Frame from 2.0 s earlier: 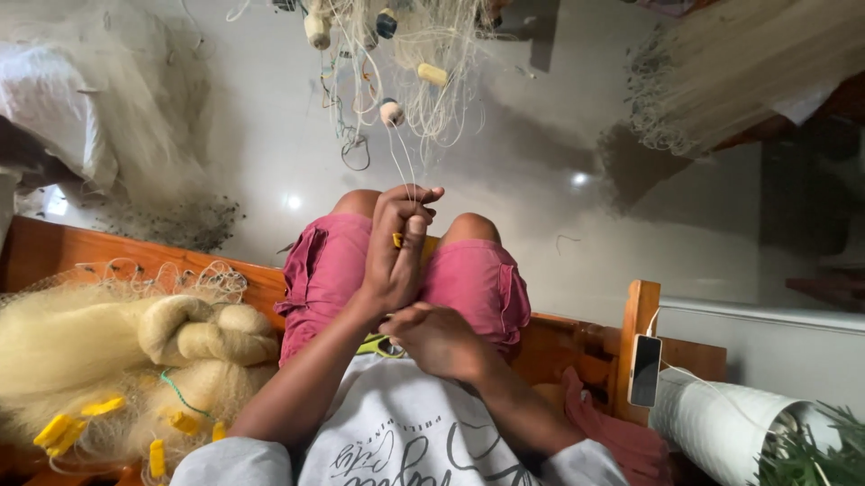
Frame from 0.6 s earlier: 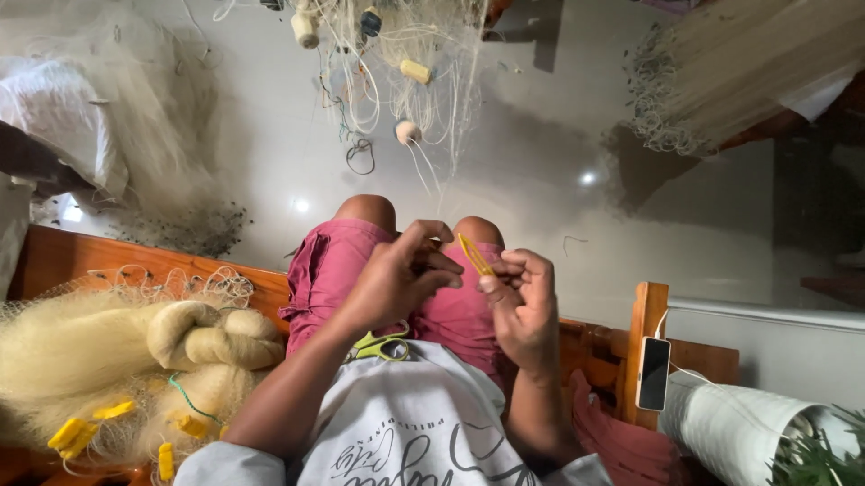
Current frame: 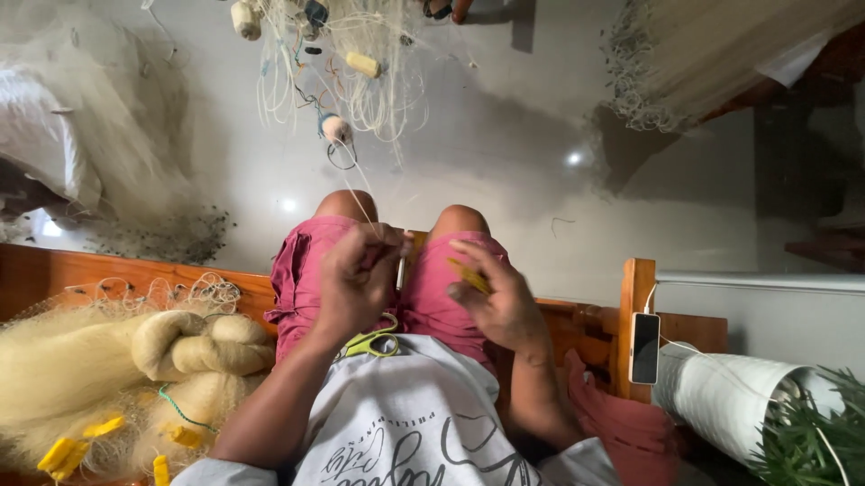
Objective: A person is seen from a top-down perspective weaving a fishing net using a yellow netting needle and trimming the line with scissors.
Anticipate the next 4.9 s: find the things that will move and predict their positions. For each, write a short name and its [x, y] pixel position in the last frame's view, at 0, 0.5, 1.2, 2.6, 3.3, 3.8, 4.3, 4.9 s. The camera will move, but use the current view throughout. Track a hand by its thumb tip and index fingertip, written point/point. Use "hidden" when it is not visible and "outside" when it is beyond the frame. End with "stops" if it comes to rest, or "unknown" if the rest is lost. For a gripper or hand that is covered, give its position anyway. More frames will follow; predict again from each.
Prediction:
yellow netting needle: [472, 278] [505, 233] [572, 223] [514, 200] [521, 201] [537, 206] [532, 209] [416, 325]
net line with blue and beige float: [334, 128] [320, 98] [318, 132] hidden [403, 194] [408, 194] [406, 209] [316, 196]
left hand: [408, 247]/[400, 242] [433, 233]/[412, 226] [349, 110]/[360, 97] [391, 189]/[388, 168] [382, 124]/[392, 122] [361, 129]/[378, 143] [369, 145]/[378, 152] [260, 141]/[272, 139]
right hand: [458, 275]/[465, 250] [507, 204]/[477, 208] [579, 194]/[565, 177] [515, 168]/[502, 160] [528, 166]/[512, 161] [544, 173]/[526, 166] [541, 175]/[523, 170] [396, 336]/[384, 330]

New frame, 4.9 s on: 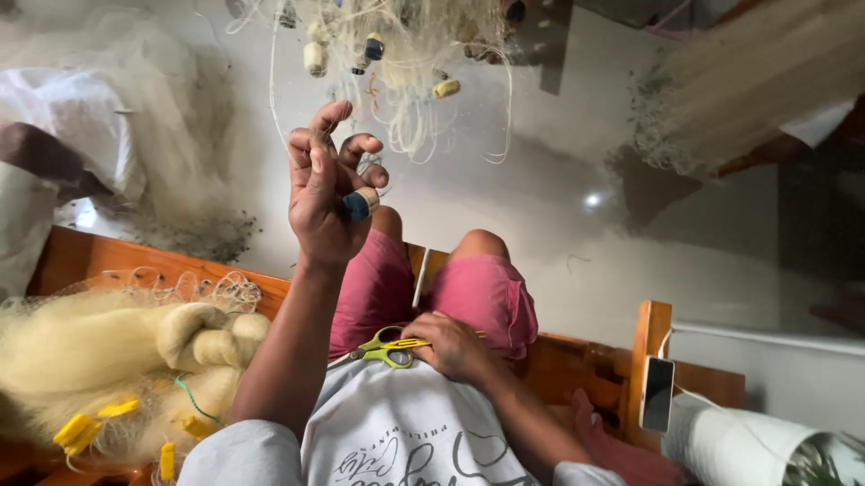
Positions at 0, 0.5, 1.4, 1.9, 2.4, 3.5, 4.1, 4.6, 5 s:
yellow netting needle: [430, 340] [403, 337] [499, 277] [481, 255] [480, 253] [491, 258] [477, 233] [469, 216] [471, 214]
green-handled scissors: [374, 351] [375, 346] [474, 276] [425, 233] [423, 232] [434, 242] [446, 205] [441, 184] [446, 181]
net line with blue and beige float: [358, 204] [354, 204] hidden hidden hidden hidden hidden [380, 220] [382, 220]
left hand: [316, 151]/[327, 150] [315, 154]/[331, 163] [371, 134]/[320, 149] [368, 145]/[329, 168] [369, 158]/[334, 181] [373, 166]/[328, 181] [356, 162]/[338, 179] [372, 169]/[348, 183] [381, 171]/[354, 185]
right hand: [409, 349]/[399, 342] [407, 354]/[380, 317] [466, 305]/[456, 264] [443, 277]/[415, 244] [443, 279]/[418, 249] [447, 284]/[427, 245] [443, 238]/[456, 187] [445, 202]/[461, 159] [457, 201]/[465, 161]

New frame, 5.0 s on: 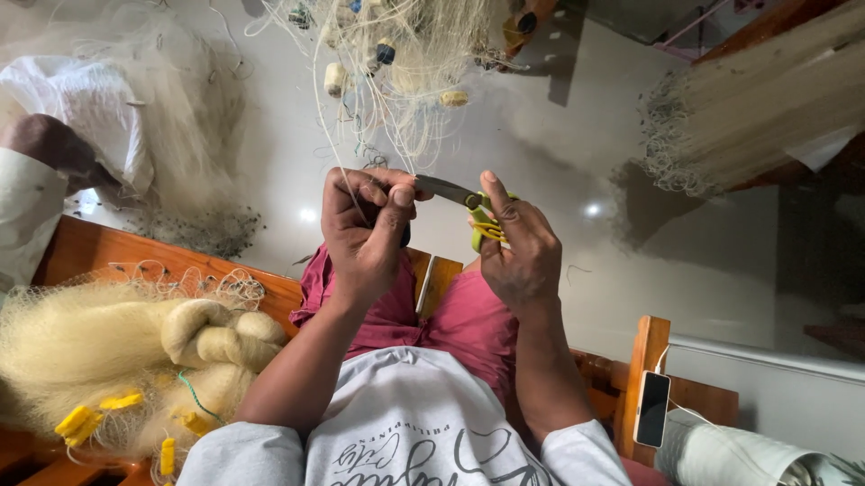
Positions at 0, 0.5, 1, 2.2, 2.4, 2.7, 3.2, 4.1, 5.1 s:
yellow netting needle: [489, 231] [494, 208] [546, 220] [531, 171] [512, 162] [505, 159] [502, 168] [558, 179] [526, 223]
green-handled scissors: [473, 203] [487, 179] [566, 194] [520, 143] [498, 132] [489, 128] [487, 135] [542, 149] [476, 201]
net line with blue and beige float: [404, 235] [410, 232] [403, 182] [424, 173] [421, 173] [421, 175] [418, 184] [424, 172] [413, 173]
left hand: [406, 187]/[379, 199] [410, 179]/[392, 192] [401, 114]/[418, 104] [367, 102]/[377, 106] [364, 111]/[372, 114] [366, 118]/[376, 124] [370, 128]/[376, 137] [428, 110]/[379, 120] [412, 115]/[387, 148]
right hand: [476, 217]/[487, 179] [461, 209]/[461, 183] [516, 193]/[542, 170] [500, 167]/[535, 114] [493, 158]/[512, 102] [491, 152]/[501, 97] [511, 156]/[499, 106] [525, 171]/[552, 118] [478, 246]/[455, 223]

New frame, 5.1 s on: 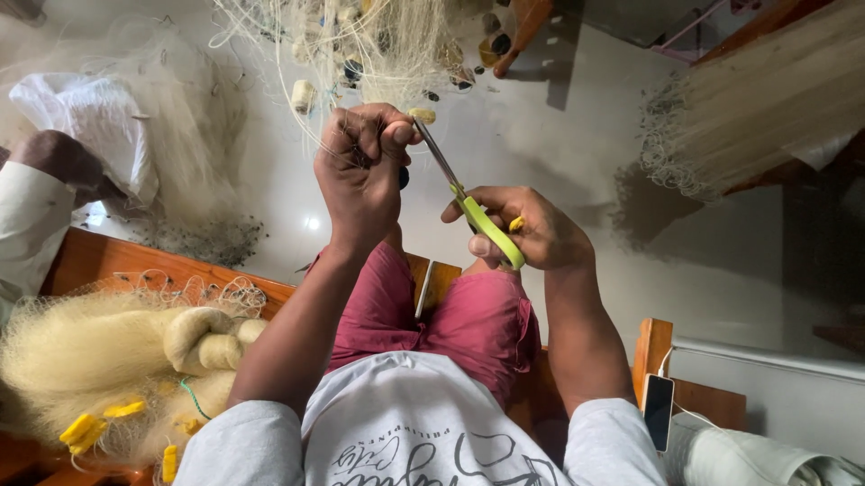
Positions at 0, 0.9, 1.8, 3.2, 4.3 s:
yellow netting needle: [516, 224] [513, 237] hidden [534, 83] [771, 122]
green-handled scissors: [465, 203] [480, 217] [385, 350] stops
left hand: [399, 120]/[376, 153] [391, 116]/[360, 134] [389, 103]/[376, 106] [484, 169]/[438, 167] [406, 120]/[370, 111]
right hand: [469, 247]/[446, 225] [477, 256]/[458, 221] [426, 274]/[422, 265] [622, 11]/[545, 75] outside/[799, 125]

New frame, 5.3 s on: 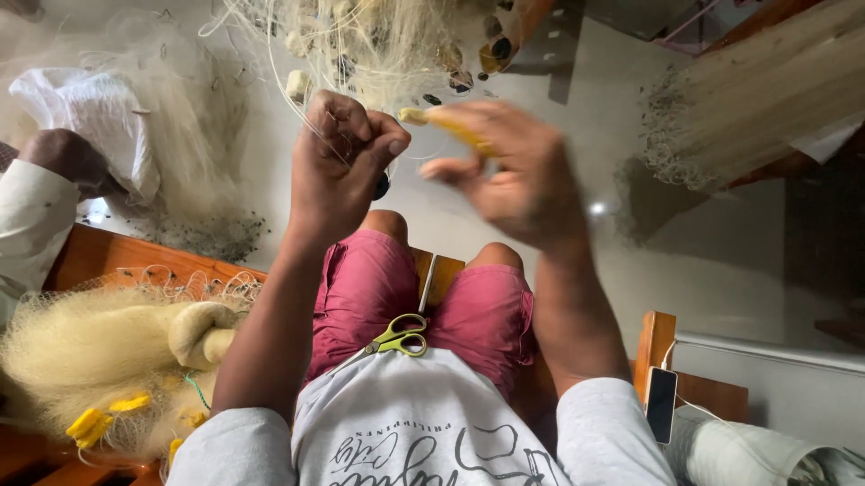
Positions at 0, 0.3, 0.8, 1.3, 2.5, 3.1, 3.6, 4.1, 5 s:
yellow netting needle: [459, 132] [434, 145] [498, 126] [459, 123] [458, 81] [465, 72] [460, 96] [447, 113] [416, 207]
net line with blue and beige float: [380, 185] [376, 187] [383, 178] [394, 185] [394, 172] [393, 166] [400, 164] [421, 178] [428, 168]
left hand: [398, 138]/[358, 134] [392, 137]/[351, 129] [393, 120]/[353, 115] [406, 126]/[364, 120] [380, 116]/[351, 136] [385, 110]/[349, 127] [386, 101]/[346, 115] [415, 113]/[374, 120] [437, 107]/[396, 126]
right hand: [422, 179]/[431, 115] [424, 142]/[412, 116] [462, 124]/[471, 105] [421, 131]/[429, 109] [401, 106]/[402, 118] [404, 100]/[407, 112] [491, 107]/[453, 71] [467, 123]/[455, 131] [427, 194]/[528, 101]

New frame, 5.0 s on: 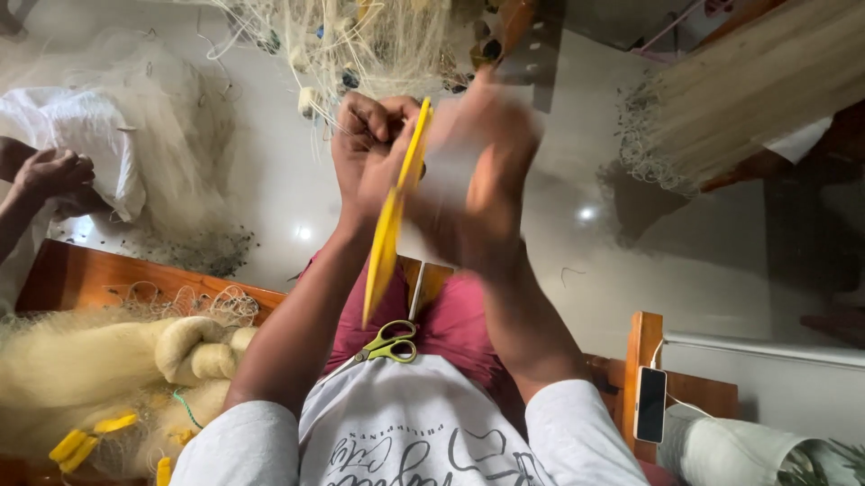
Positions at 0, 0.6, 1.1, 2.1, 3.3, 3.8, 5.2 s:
yellow netting needle: [396, 209] [443, 140] [485, 103] [425, 232] [637, 57] [714, 86] [496, 104]
net line with blue and beige float: [409, 173] [413, 166] [419, 176] [410, 177] [390, 185] [393, 191] [406, 178]
left hand: [415, 114]/[376, 134] [412, 111]/[368, 127] [424, 119]/[383, 135] [413, 122]/[371, 135] [401, 139]/[358, 137] [399, 140]/[360, 138] [397, 125]/[376, 141]
right hand: [406, 197]/[498, 106] [454, 157]/[444, 140] [469, 123]/[469, 100] [414, 237]/[424, 266] [597, 62]/[596, 127] [676, 78]/[666, 142] [436, 114]/[431, 113]

